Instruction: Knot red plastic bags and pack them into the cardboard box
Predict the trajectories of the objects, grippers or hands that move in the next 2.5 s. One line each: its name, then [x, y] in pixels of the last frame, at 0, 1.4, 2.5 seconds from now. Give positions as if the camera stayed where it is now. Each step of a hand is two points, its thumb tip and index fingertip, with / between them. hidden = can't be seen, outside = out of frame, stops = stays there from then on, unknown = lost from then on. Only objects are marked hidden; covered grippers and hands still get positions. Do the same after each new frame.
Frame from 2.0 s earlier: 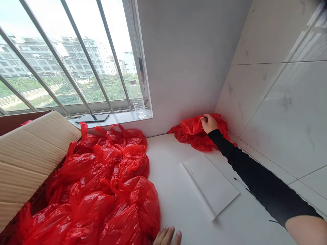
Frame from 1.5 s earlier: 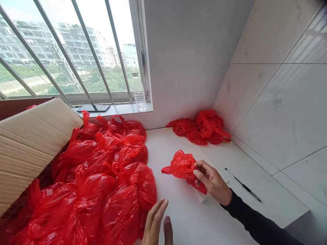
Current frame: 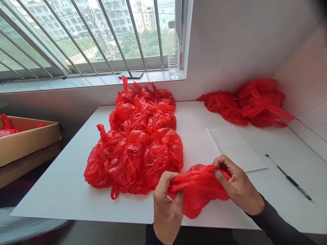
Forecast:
empty red plastic bag: [199, 188] [203, 155] hidden
left hand: [183, 182]/[182, 180] outside [60, 105]/[62, 113]
right hand: [213, 167]/[216, 170] [180, 126]/[179, 106] [129, 129]/[129, 122]

